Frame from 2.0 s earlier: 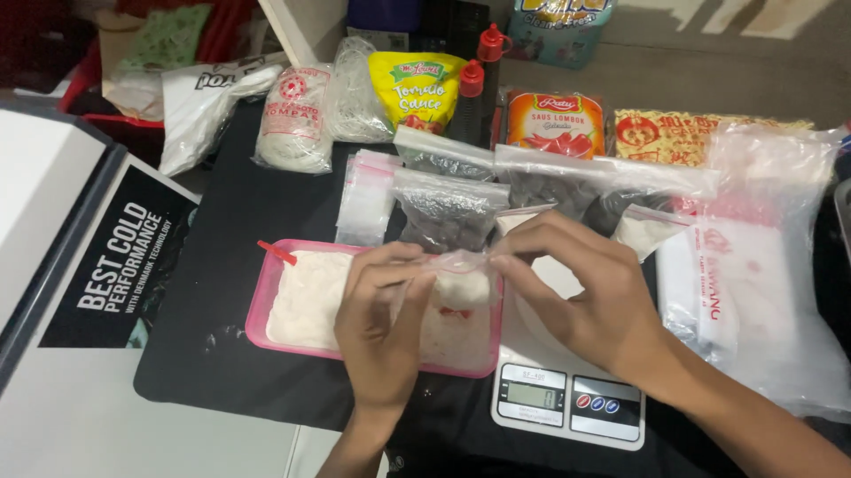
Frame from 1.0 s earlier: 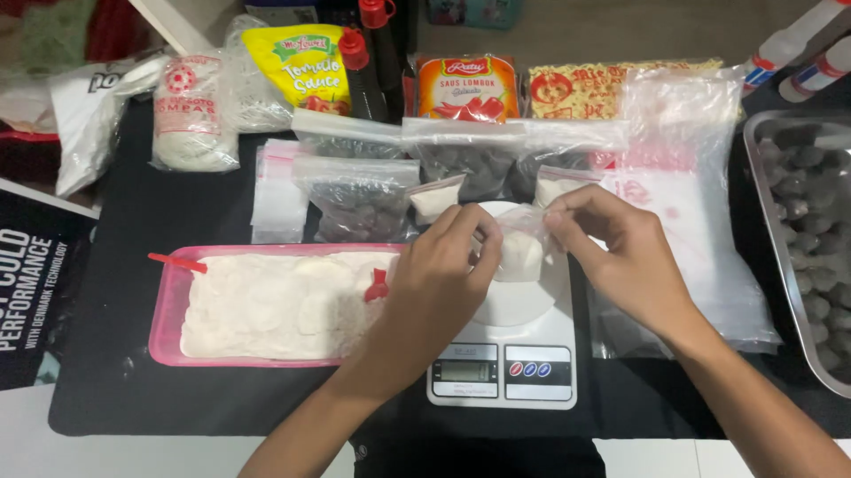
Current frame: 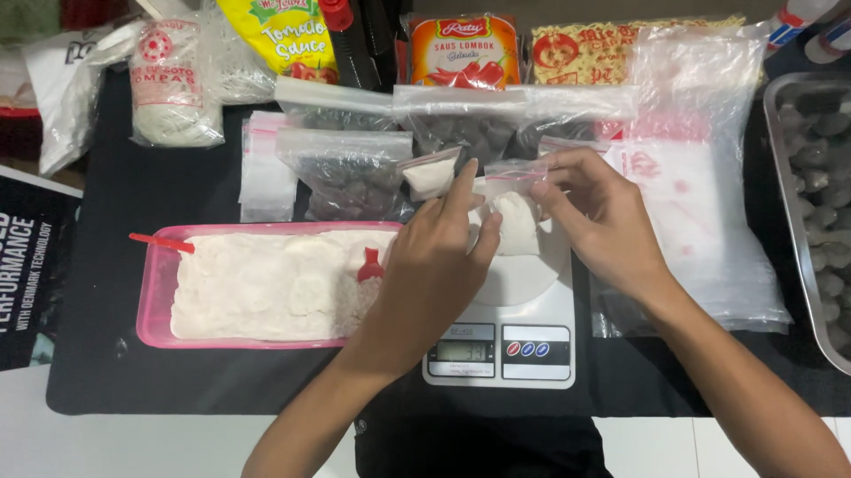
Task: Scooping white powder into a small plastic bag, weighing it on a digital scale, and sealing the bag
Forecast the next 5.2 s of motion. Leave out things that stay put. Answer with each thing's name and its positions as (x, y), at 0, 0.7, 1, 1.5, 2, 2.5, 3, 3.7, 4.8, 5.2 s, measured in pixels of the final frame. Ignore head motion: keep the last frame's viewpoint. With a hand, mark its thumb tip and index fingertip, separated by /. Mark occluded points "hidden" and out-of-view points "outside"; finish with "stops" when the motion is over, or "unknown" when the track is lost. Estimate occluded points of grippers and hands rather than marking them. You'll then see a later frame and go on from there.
small zip bag of white powder: (513, 216) (511, 214) (509, 216) (504, 236) (498, 237) (496, 237) (496, 237) (496, 237) (396, 214) (278, 262)
left hand: (490, 218)/(475, 163) (495, 222)/(473, 155) (482, 215)/(470, 153) (467, 214)/(465, 215) (422, 237)/(449, 252) (442, 217)/(449, 214) (459, 193)/(423, 125) (420, 188)/(403, 130) (360, 251)/(344, 198) (352, 265)/(260, 203)
right hand: (537, 188)/(537, 167) (537, 181)/(536, 166) (534, 184)/(532, 170) (524, 205)/(508, 171) (522, 223)/(513, 179) (529, 215)/(517, 177) (569, 181)/(563, 151) (513, 226)/(519, 165) (407, 201)/(435, 206) (248, 228)/(284, 243)

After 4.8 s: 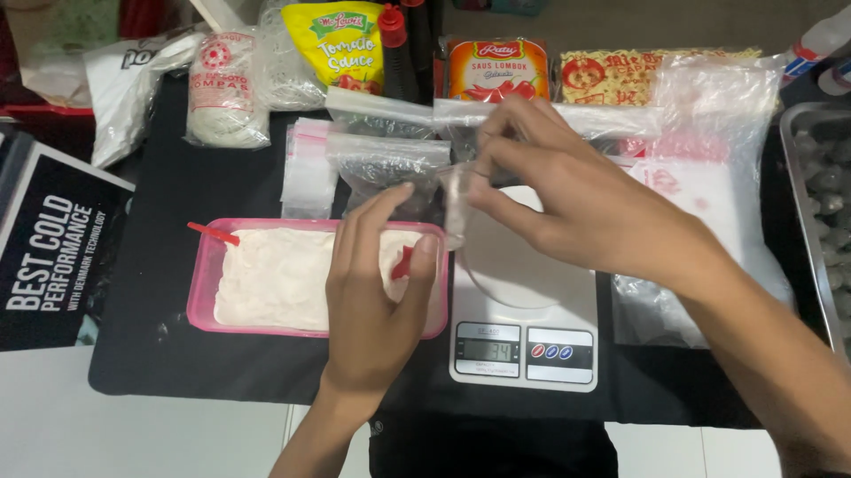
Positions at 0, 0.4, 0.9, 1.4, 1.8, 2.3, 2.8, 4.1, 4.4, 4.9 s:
small zip bag of white powder: (456, 206) (346, 246) (335, 252) (323, 251) (328, 263) (326, 258) (297, 265) (423, 243) (493, 232) (547, 240)
left hand: (424, 237)/(407, 191) (402, 256)/(322, 195) (351, 274)/(318, 209) (332, 280)/(312, 233) (328, 287)/(338, 238) (330, 282)/(328, 223) (326, 263)/(312, 247) (451, 271)/(436, 241) (505, 267)/(492, 241) (538, 260)/(533, 220)
right hand: (467, 196)/(488, 202) (331, 210)/(356, 227) (357, 196)/(362, 203) (385, 192)/(382, 188) (391, 191)/(385, 186) (390, 197)/(383, 194) (368, 233)/(363, 223) (468, 238)/(449, 226) (538, 204)/(534, 184) (570, 225)/(552, 219)

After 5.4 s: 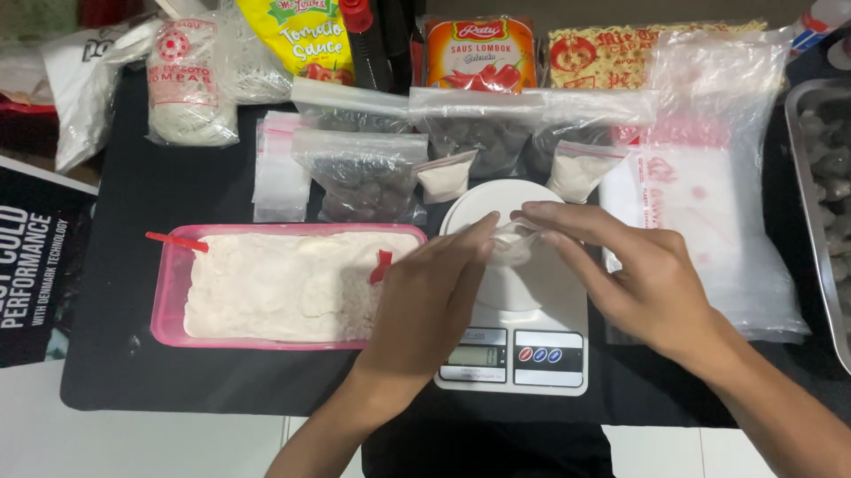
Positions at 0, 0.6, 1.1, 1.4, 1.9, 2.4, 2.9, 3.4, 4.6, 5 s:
small zip bag of white powder: (515, 244) (525, 242) (518, 225) stops
pink plastic tub of white powder: (290, 285) (290, 285) (290, 285) (290, 285) (290, 285) (290, 285) (290, 285) (290, 285) (214, 281) (135, 248)
left hand: (484, 253)/(496, 218) (493, 238)/(499, 215) (473, 233)/(464, 164) (460, 231)/(454, 162) (452, 230)/(447, 158) (452, 229)/(447, 159) (403, 258)/(391, 131) (357, 225)/(353, 182) (48, 255)/(59, 249) (43, 128)/(54, 124)
right hand: (552, 246)/(533, 212) (555, 214)/(545, 184) (551, 194)/(553, 159) (553, 195)/(562, 151) (556, 192)/(567, 149) (559, 189)/(568, 166) (603, 168)/(617, 140) (603, 171)/(623, 140) (334, 292)/(342, 293) (203, 352)/(226, 346)

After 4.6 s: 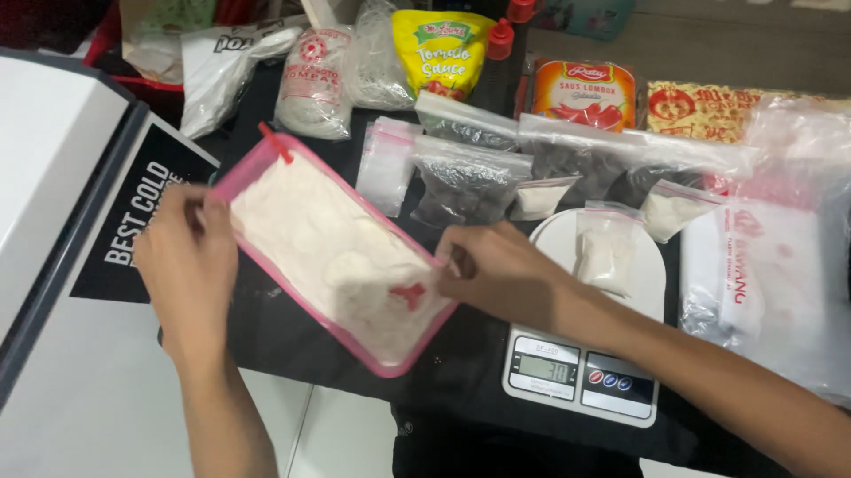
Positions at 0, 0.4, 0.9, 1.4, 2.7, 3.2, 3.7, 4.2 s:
small zip bag of white powder: (608, 252) (608, 252) (608, 252) (608, 252) (608, 252) (611, 254) (634, 235) (633, 234)
pink plastic tub of white powder: (334, 255) (273, 214) (266, 218) (275, 218) (294, 217) stops
left hand: (210, 207)/(216, 205) (223, 102)/(229, 100) (257, 105)/(265, 117) (267, 109)/(243, 79) (602, 213)/(609, 187) (600, 216)/(614, 196) (629, 222)/(641, 213) (628, 224)/(634, 223)
right hand: (442, 282)/(450, 284) (326, 314)/(349, 311) (278, 299)/(316, 308) (370, 278)/(382, 291) (670, 227)/(666, 225) (664, 232)/(660, 231) (682, 240)/(673, 233) (668, 236)/(671, 227)

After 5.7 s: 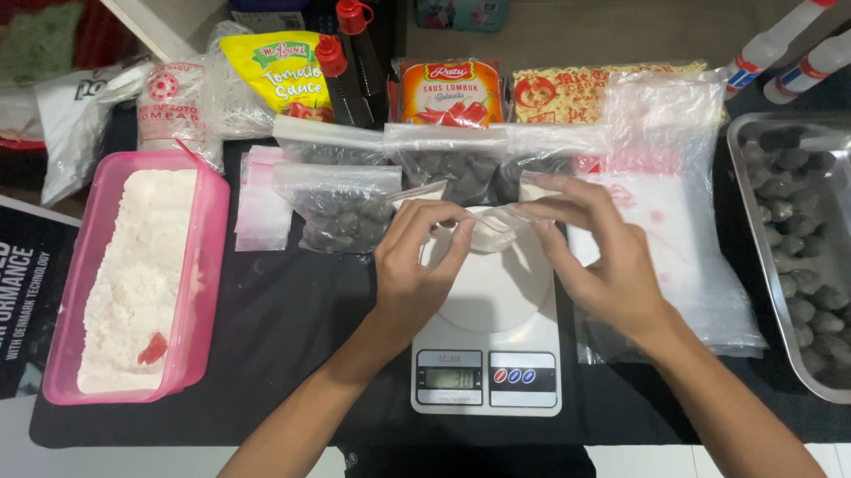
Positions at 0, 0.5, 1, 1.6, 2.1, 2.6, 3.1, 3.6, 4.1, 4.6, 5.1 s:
small zip bag of white powder: (495, 231) (490, 228) (495, 231) (500, 241) (501, 243) (494, 246) (491, 249) (490, 249) (496, 249) (507, 254) (508, 254)
left hand: (466, 219)/(466, 223) (472, 215)/(470, 212) (474, 216)/(472, 213) (482, 225)/(481, 222) (487, 229)/(480, 225) (487, 231)/(479, 225) (483, 231)/(476, 228) (483, 232)/(475, 230) (485, 232)/(477, 229) (494, 240)/(487, 237) (498, 239)/(496, 236)
right hand: (538, 229)/(546, 188) (516, 236)/(519, 222) (519, 225)/(525, 212) (520, 227)/(527, 224) (521, 229)/(529, 225) (512, 238)/(523, 231) (507, 241)/(518, 234) (506, 243)/(517, 236) (511, 238)/(520, 233) stops

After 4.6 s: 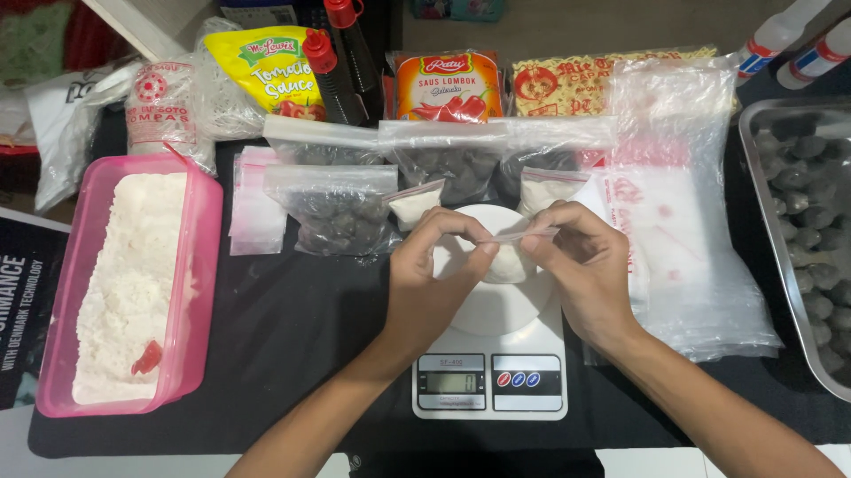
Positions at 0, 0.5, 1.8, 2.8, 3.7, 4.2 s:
left hand: (495, 243)/(488, 241) (499, 242)/(497, 240) (498, 249)/(497, 249) (497, 247)/(493, 243) (497, 247)/(501, 248) (505, 252)/(501, 253)
right hand: (517, 239)/(528, 235) (516, 238)/(527, 237) (507, 249)/(513, 243) (498, 249)/(509, 244) (500, 250)/(511, 249) (511, 250)/(519, 251)

